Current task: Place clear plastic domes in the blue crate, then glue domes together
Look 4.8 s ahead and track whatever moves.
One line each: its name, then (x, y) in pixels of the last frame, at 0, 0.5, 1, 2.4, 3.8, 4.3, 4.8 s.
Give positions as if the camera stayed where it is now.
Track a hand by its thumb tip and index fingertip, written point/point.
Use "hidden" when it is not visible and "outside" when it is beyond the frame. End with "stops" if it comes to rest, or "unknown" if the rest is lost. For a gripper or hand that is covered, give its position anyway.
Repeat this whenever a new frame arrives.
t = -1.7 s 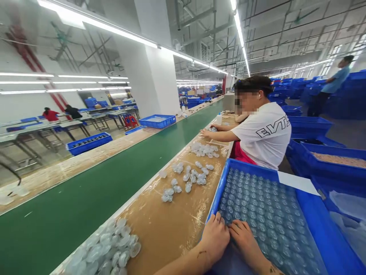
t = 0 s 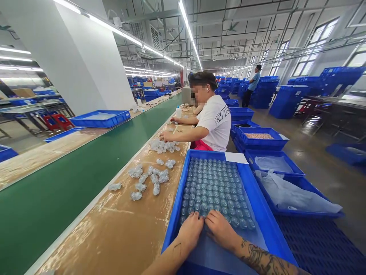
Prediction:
left hand: (196, 228)/(200, 224) (202, 224)/(202, 221) (135, 201)/(141, 195) (217, 235)/(213, 224) (227, 244)/(228, 233) (230, 232)/(227, 229) (141, 189)/(146, 185)
right hand: (212, 232)/(207, 227) (210, 226)/(205, 220) (164, 192)/(156, 195) (225, 230)/(217, 222) (246, 237)/(236, 226) (241, 232)/(234, 230) (206, 203)/(204, 202)

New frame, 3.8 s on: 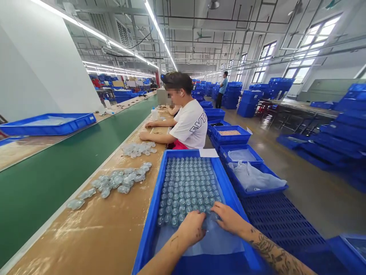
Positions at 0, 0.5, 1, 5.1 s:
left hand: (203, 231)/(204, 221) (207, 220)/(204, 218) (112, 198)/(119, 192) unknown
right hand: (219, 221)/(211, 213) (216, 218)/(210, 218) (183, 198)/(182, 198) unknown

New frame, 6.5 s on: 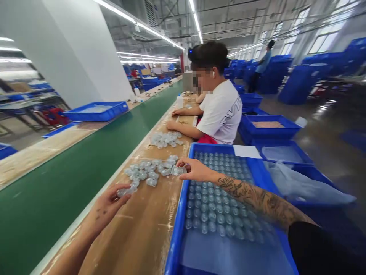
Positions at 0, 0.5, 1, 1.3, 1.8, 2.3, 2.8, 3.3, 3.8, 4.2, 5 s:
clear plastic domes: (180, 170) (239, 251) hidden hidden hidden hidden hidden hidden hidden hidden hidden
clear plastic domes: hidden hidden hidden hidden hidden (168, 173) (189, 196) (220, 241) hidden hidden hidden
clear plastic domes: hidden hidden hidden hidden (153, 183) (153, 183) (152, 187) (214, 242) hidden hidden hidden
clear plastic domes: hidden hidden hidden hidden hidden hidden hidden hidden hidden (155, 176) (224, 242)
clear plastic domes: hidden hidden hidden hidden hidden hidden hidden hidden hidden (172, 168) (244, 246)
left hand: (132, 194)/(132, 190) (197, 248)/(202, 253) (191, 245)/(195, 243) (192, 239)/(190, 239) (194, 233)/(192, 227) (165, 206)/(169, 200) (152, 191)/(154, 184) (207, 248)/(212, 237) (212, 239)/(209, 233) (154, 183)/(158, 174) (221, 251)/(225, 235)
right hand: (177, 175)/(177, 167) (245, 254)/(234, 246) (210, 245)/(205, 242) (203, 242)/(201, 237) (208, 237)/(198, 232) (175, 178)/(169, 178) (196, 196)/(187, 193) (229, 247)/(220, 242) (223, 239)/(214, 230) (175, 172)/(173, 168) (242, 252)/(237, 237)

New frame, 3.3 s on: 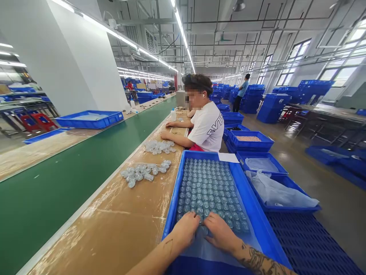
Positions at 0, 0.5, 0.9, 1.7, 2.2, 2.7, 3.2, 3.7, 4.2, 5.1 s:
clear plastic domes: hidden hidden (149, 176) (206, 222) hidden hidden hidden hidden hidden hidden
clear plastic domes: hidden hidden (164, 169) (221, 224) hidden hidden hidden hidden hidden hidden
clear plastic domes: hidden hidden hidden (154, 171) (154, 171) (155, 173) (155, 174) (193, 198) hidden hidden
clear plastic domes: hidden hidden hidden (163, 164) (163, 164) (163, 164) (164, 165) (223, 202) hidden hidden
left hand: (193, 232)/(198, 224) (197, 225)/(195, 222) (148, 182)/(152, 175) (203, 228)/(207, 217) (210, 234)/(211, 228) (160, 176)/(162, 171) (158, 178)/(157, 172) (197, 199)/(199, 193) (224, 235)/(227, 229) (163, 178)/(164, 177)
right hand: (211, 233)/(204, 227) (206, 228)/(199, 220) (167, 173)/(165, 169) (219, 227)/(216, 219) (226, 239)/(217, 232) (181, 185)/(179, 182) (164, 167)/(167, 165) (222, 203)/(220, 199) (243, 238)/(234, 233) (197, 195)/(198, 196)

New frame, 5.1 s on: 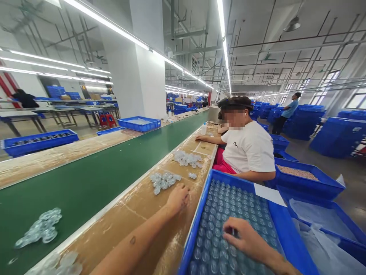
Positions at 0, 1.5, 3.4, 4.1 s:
left hand: (186, 196)/(188, 194) (193, 179)/(192, 178) (160, 192)/(160, 185) (154, 195)/(154, 189)
right hand: (224, 234)/(225, 235) outside (205, 227)/(201, 224) (183, 195)/(188, 193)

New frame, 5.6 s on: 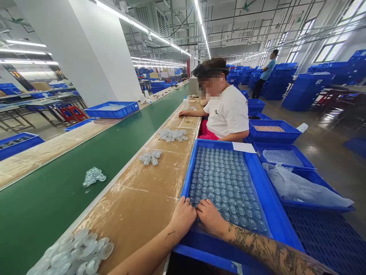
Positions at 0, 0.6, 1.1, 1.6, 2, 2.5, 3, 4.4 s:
clear plastic domes: (146, 160) (146, 160) (144, 159) (151, 174) (201, 217) hidden hidden hidden
clear plastic domes: (154, 161) (154, 161) (153, 161) (179, 179) (216, 221) hidden hidden hidden
left hand: (193, 213)/(191, 215) (137, 176)/(138, 172) (149, 165)/(150, 160) (151, 169)/(154, 166) (200, 226)/(207, 217) (203, 225)/(206, 220) (203, 224)/(204, 222) (143, 163)/(141, 162)
right hand: (200, 221)/(199, 216) (177, 182)/(174, 180) (158, 165)/(156, 162) (172, 179)/(179, 175) (217, 225)/(210, 218) (220, 227)/(212, 222) (221, 228)/(213, 223) (145, 156)/(145, 156)

